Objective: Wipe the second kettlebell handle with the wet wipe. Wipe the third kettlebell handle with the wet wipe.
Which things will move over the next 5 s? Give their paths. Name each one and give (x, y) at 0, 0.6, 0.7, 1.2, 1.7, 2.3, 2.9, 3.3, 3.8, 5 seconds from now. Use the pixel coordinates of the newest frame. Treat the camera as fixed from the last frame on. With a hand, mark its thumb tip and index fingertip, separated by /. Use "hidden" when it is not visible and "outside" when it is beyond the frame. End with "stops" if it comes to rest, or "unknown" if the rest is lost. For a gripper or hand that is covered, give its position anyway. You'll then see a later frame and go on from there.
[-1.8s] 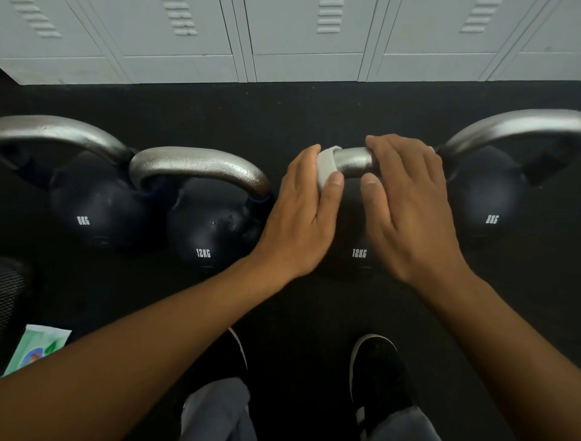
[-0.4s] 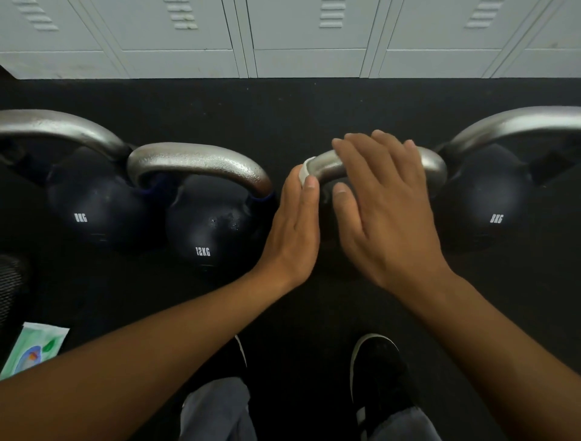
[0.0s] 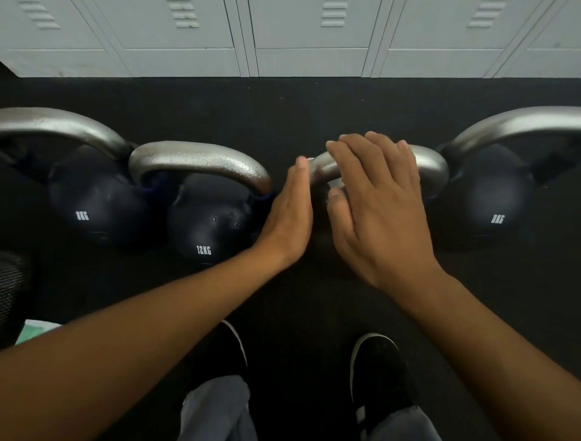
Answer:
white wet wipe: (335, 184) (328, 185) (329, 184) (307, 204) (300, 181) (285, 200) (271, 211) (272, 215) (273, 214) (268, 203)
left hand: (306, 151)/(329, 159) (303, 173)/(320, 177) (303, 168)/(325, 172) (309, 187)/(312, 180) (295, 197)/(305, 171) (276, 219)/(283, 183) (236, 223)/(224, 176) (233, 218)/(237, 171) (212, 203)/(227, 169) (177, 191)/(206, 169)
right hand: (340, 188)/(340, 145) (343, 190)/(342, 145) (343, 189)/(343, 145) (342, 192)/(342, 146) (333, 211)/(334, 164) (291, 198)/(262, 190) (274, 195)/(259, 189) (276, 207)/(261, 190) (267, 210)/(268, 193) (261, 190)/(262, 166)

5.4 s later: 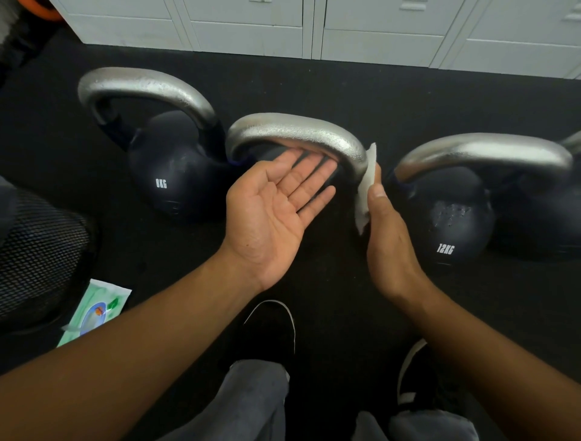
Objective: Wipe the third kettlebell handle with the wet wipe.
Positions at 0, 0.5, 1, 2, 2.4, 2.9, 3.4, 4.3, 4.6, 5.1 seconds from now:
white wet wipe: (365, 188) (365, 186) (360, 179) (344, 165) (337, 150) (332, 149) (317, 130) (325, 126) (327, 152) (316, 141)
left hand: (282, 166)/(304, 149) (281, 162)/(305, 144) (277, 165)/(301, 148) (274, 171)/(286, 146) (270, 168)/(280, 140) (262, 167)/(276, 141) (259, 164)/(273, 142) (269, 205)/(243, 150) (273, 201)/(242, 141) (267, 201)/(242, 137)
right hand: (372, 180)/(364, 151) (369, 187)/(368, 147) (361, 197)/(371, 156) (356, 183)/(361, 138) (343, 173)/(349, 125) (338, 170)/(344, 122) (323, 160)/(329, 114) (330, 154)/(334, 111) (336, 171)/(341, 120) (316, 169)/(327, 116)

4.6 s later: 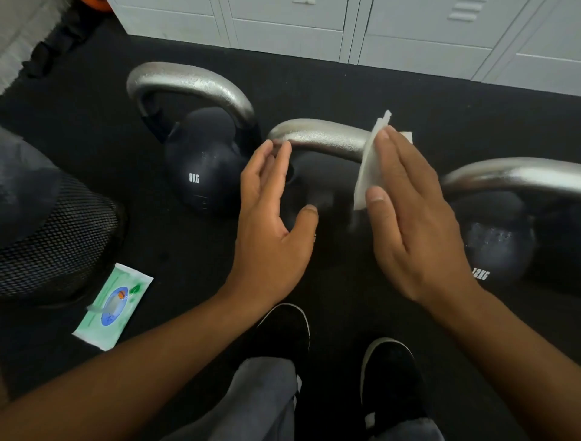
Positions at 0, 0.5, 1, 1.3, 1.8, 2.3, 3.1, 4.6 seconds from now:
white wet wipe: (370, 164) (360, 152) (354, 150) (342, 137) (342, 140) (336, 138) (310, 137) (293, 112)
left hand: (307, 208)/(283, 145) (301, 207)/(283, 140) (296, 213)/(283, 141) (296, 215)/(280, 142) (297, 213)/(282, 143) (298, 211)/(281, 144) (297, 212)/(279, 145) (346, 162)/(347, 111)
right hand: (380, 185)/(388, 132) (359, 181)/(374, 127) (344, 188)/(358, 128) (334, 151)/(349, 107) (330, 158)/(351, 116) (322, 171)/(346, 115) (295, 156)/(317, 108) (371, 151)/(370, 119)

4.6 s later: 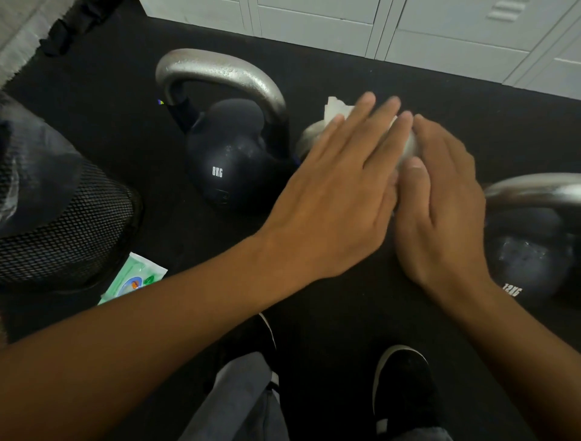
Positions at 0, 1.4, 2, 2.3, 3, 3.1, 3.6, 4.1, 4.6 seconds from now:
white wet wipe: (338, 111) (349, 135) (338, 137) (324, 132) (323, 143) (336, 130) (322, 144) (311, 165) (305, 163)
left hand: (392, 169)/(395, 113) (345, 165)/(336, 117) (337, 165)/(322, 114) (321, 150)/(308, 110) (320, 175)/(300, 129) (330, 171)/(310, 125) (318, 175)/(299, 133) (297, 181)/(289, 146) (297, 169)/(293, 139)
right hand: (420, 158)/(415, 122) (381, 162)/(389, 120) (365, 165)/(380, 121) (360, 152)/(362, 116) (351, 165)/(359, 114) (353, 163)/(359, 117) (355, 162)/(359, 114) (344, 170)/(353, 118) (331, 178)/(341, 120)

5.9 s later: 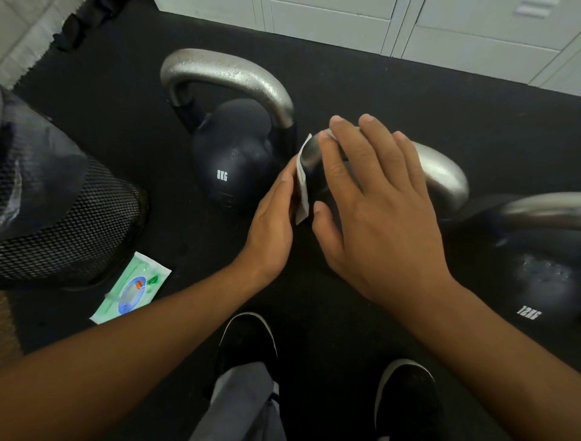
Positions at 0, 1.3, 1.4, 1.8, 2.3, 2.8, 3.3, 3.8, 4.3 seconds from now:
white wet wipe: (302, 179) (306, 185) (309, 184) (297, 184) (319, 188) (307, 178) (310, 186) (309, 182) (307, 190)
left hand: (292, 175)/(309, 155) (290, 179)/(315, 161) (298, 174)/(325, 159) (290, 157)/(321, 160) (288, 187)/(307, 164) (266, 167)/(287, 143) (277, 159)/(302, 145) (278, 161)/(302, 145) (285, 161)/(302, 146)
right hand: (324, 193)/(337, 130) (321, 221)/(327, 163) (321, 232)/(323, 177) (315, 249)/(315, 200) (314, 236)/(316, 176) (304, 210)/(305, 166) (311, 214)/(297, 175) (301, 187)/(300, 168) (305, 200)/(301, 171)

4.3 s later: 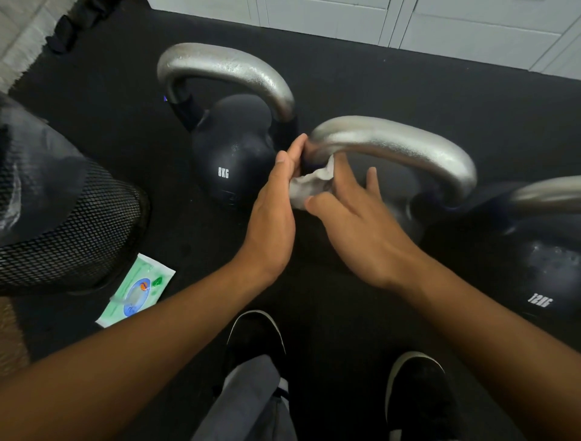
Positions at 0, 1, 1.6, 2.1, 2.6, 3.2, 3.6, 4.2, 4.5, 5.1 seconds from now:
white wet wipe: (311, 184) (328, 172) (352, 173) (363, 175) (385, 187) (375, 186) (395, 181) (418, 194) (426, 204) (438, 213)
left hand: (289, 154)/(305, 139) (293, 157)/(306, 139) (291, 155)/(306, 136) (290, 157)/(305, 135) (349, 173)/(374, 190) (356, 177)/(368, 154) (378, 171)/(399, 144) (407, 182)/(428, 155) (439, 182)/(455, 162) (444, 209)/(461, 169)
right hand: (310, 194)/(304, 164) (338, 196)/(308, 182) (405, 161)/(362, 118) (421, 161)/(380, 122) (444, 167)/(381, 135) (439, 179)/(391, 147) (481, 203)/(431, 181) (505, 233)/(469, 203) (511, 236)/(487, 201) (514, 210)/(479, 175)

